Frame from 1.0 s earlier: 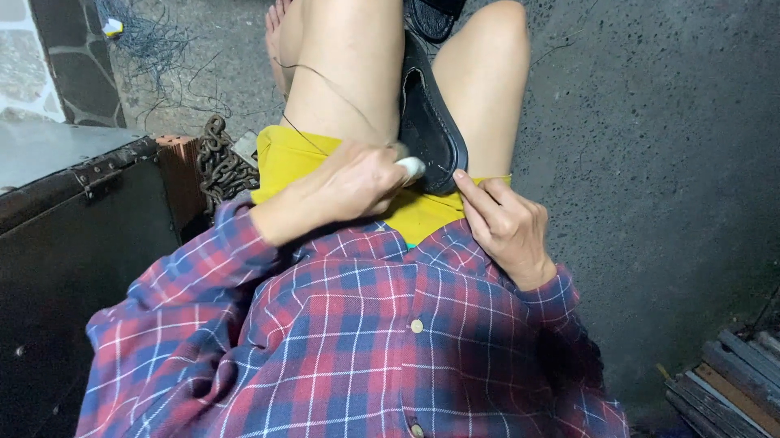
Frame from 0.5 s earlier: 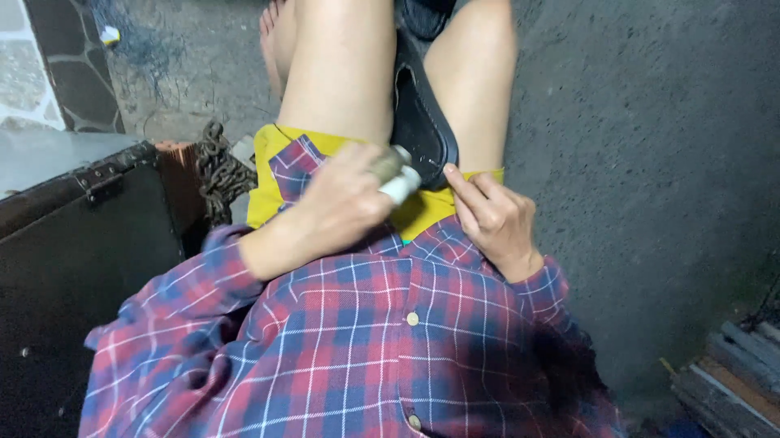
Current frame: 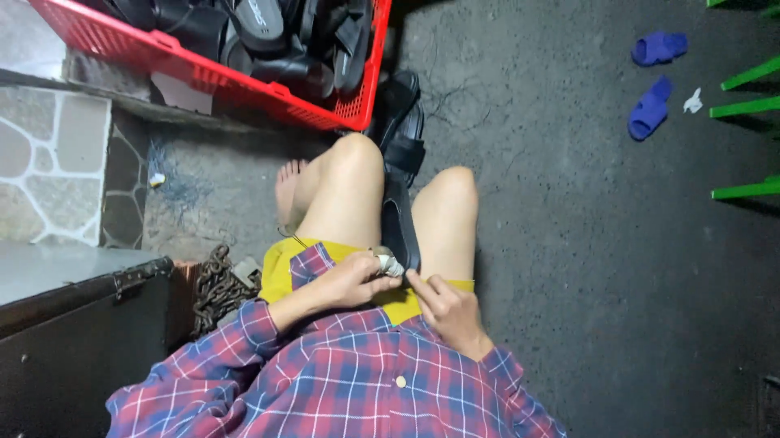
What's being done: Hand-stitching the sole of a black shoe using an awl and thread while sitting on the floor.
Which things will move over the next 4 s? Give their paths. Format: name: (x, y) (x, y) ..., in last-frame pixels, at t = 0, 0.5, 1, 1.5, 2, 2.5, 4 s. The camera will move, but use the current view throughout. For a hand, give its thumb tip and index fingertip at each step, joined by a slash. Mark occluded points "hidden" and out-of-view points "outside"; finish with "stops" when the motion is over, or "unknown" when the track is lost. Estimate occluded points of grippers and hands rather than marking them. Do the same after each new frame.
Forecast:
black shoe: (400, 231) (398, 239) (399, 250) (404, 242) (404, 234) (403, 239) (402, 241)
wooden-handled awl: hidden hidden hidden (419, 274) (417, 274) (476, 304) (484, 281)
black stitching thread: (292, 234) (293, 238) (294, 241) (294, 245) (302, 240) (441, 285) (441, 275)
left hand: (398, 283)/(389, 280) (400, 278)/(402, 276) (408, 299)/(400, 302) (397, 277)/(396, 269) (407, 279)/(409, 256) (392, 286)/(382, 283) (386, 276)/(390, 272)
right hand: (418, 293)/(407, 278) (437, 287)/(427, 269) (442, 300)/(431, 277) (439, 292)/(430, 283) (443, 294)/(423, 276) (450, 306)/(453, 283) (463, 279)/(464, 246)

